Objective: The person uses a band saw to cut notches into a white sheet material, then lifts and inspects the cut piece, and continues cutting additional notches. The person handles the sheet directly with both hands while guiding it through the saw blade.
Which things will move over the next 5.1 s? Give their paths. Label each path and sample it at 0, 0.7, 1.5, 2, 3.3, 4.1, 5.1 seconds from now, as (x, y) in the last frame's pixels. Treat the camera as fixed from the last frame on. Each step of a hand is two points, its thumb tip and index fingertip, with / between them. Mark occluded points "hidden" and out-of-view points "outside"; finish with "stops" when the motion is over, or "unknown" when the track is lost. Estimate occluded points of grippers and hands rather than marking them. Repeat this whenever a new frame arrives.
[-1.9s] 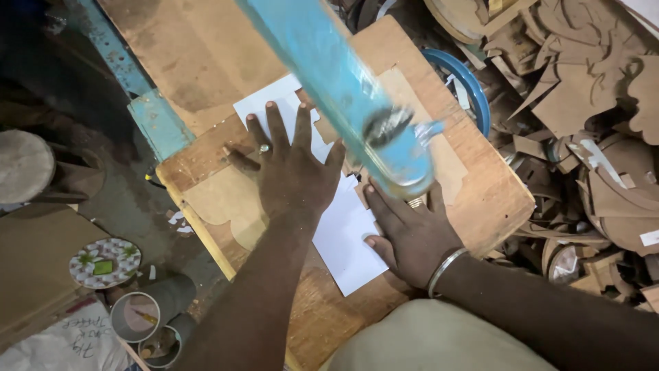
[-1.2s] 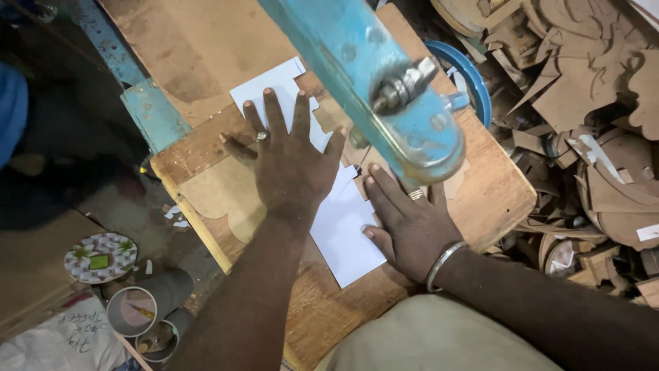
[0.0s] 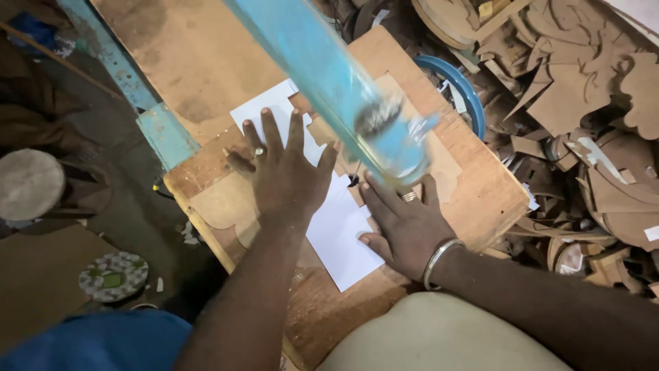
white notched sheet: (309, 188) (299, 185) (291, 163) (292, 162) (291, 165) (289, 160) (289, 158)
left hand: (334, 148)/(295, 112) (323, 156)/(286, 124) (335, 158)/(296, 118) (335, 158)/(299, 119) (332, 158)/(296, 120) (329, 155)/(298, 119) (331, 152)/(300, 118)
right hand: (365, 234)/(366, 185) (362, 251)/(374, 175) (352, 234)/(369, 164) (359, 242)/(369, 167) (354, 241)/(368, 165) (358, 239)/(367, 170) (354, 235)/(366, 172)

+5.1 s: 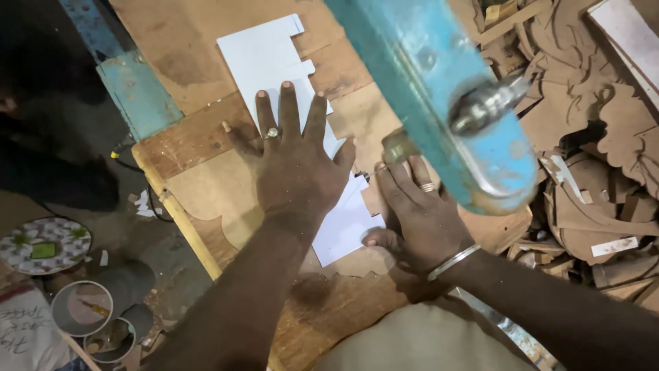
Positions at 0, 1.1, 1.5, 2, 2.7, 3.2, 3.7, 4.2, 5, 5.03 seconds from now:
right hand: (363, 239)/(383, 170) (363, 239)/(384, 166) (361, 239)/(384, 164) (359, 237)/(383, 163) (361, 232)/(380, 162) (360, 233)/(381, 161) (360, 231)/(381, 158) (360, 238)/(379, 164) (364, 233)/(378, 158) (364, 232)/(378, 157)

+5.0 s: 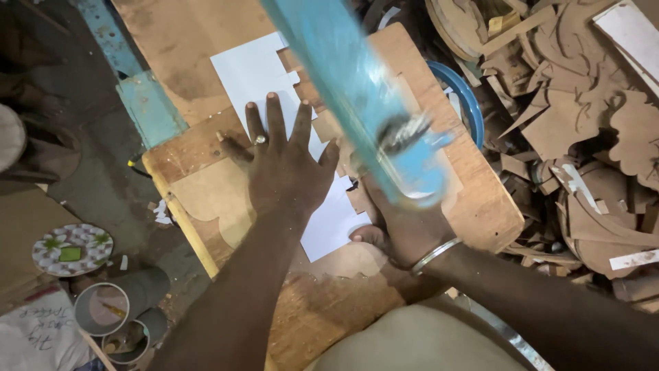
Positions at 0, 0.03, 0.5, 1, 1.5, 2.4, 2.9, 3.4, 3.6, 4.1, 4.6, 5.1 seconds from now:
white notched sheet: (289, 149) (289, 149) (290, 151) (283, 164) (286, 216) (334, 281) (325, 268) (316, 259) (312, 258) stops
left hand: (335, 146)/(304, 105) (335, 146)/(304, 104) (333, 144)/(305, 101) (327, 155)/(289, 112) (312, 195)/(276, 165) (383, 289)/(326, 262) (380, 277)/(327, 229) (373, 275)/(322, 220) (370, 270)/(320, 218) (367, 263)/(317, 207) (369, 264)/(321, 209) (372, 259)/(321, 212)
right hand: (350, 238)/(365, 167) (350, 238)/(366, 167) (349, 234)/(371, 165) (384, 248)/(388, 182) (397, 260)/(392, 208) (402, 181)/(380, 154) (404, 218)/(381, 168) (418, 247)/(382, 163) (415, 244)/(385, 166) (413, 240)/(377, 163) (415, 241)/(372, 165) (415, 236)/(374, 158)

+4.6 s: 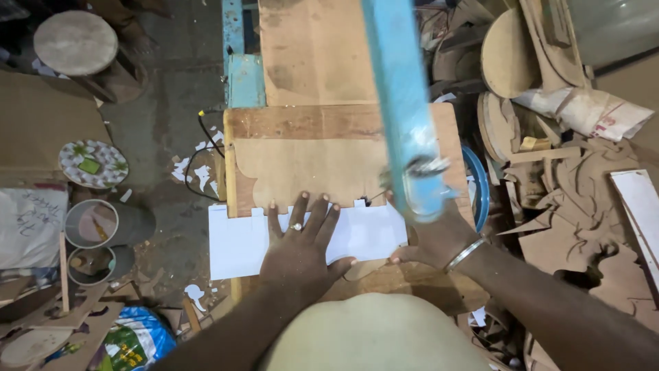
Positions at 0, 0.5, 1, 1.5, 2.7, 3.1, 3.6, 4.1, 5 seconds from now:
white notched sheet: (309, 238) (309, 237) (307, 234) (304, 232) (304, 231) (303, 230) (303, 228) (303, 230) (301, 225)

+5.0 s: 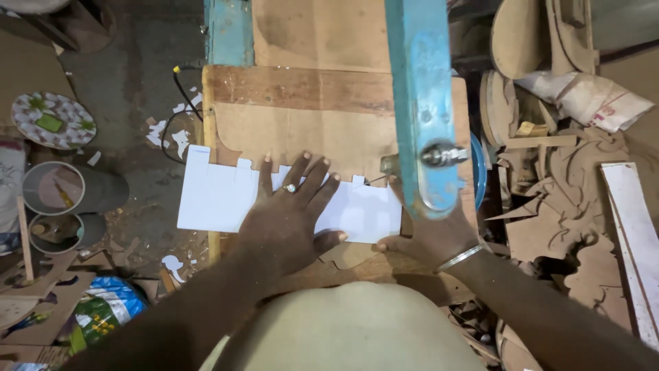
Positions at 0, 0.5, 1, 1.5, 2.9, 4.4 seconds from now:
white notched sheet: (291, 204) (303, 151) (323, 136) (332, 129) (335, 126) (337, 111)
left hand: (343, 235)/(333, 174) (325, 156)/(328, 114) (359, 150)/(363, 114) (360, 146)/(370, 113) (361, 143)/(372, 107) (369, 133)/(373, 97)
right hand: (379, 250)/(392, 173) (362, 258)/(390, 201) (368, 234)/(376, 162) (361, 232)/(371, 168) (358, 230)/(367, 167) (354, 214)/(369, 156)

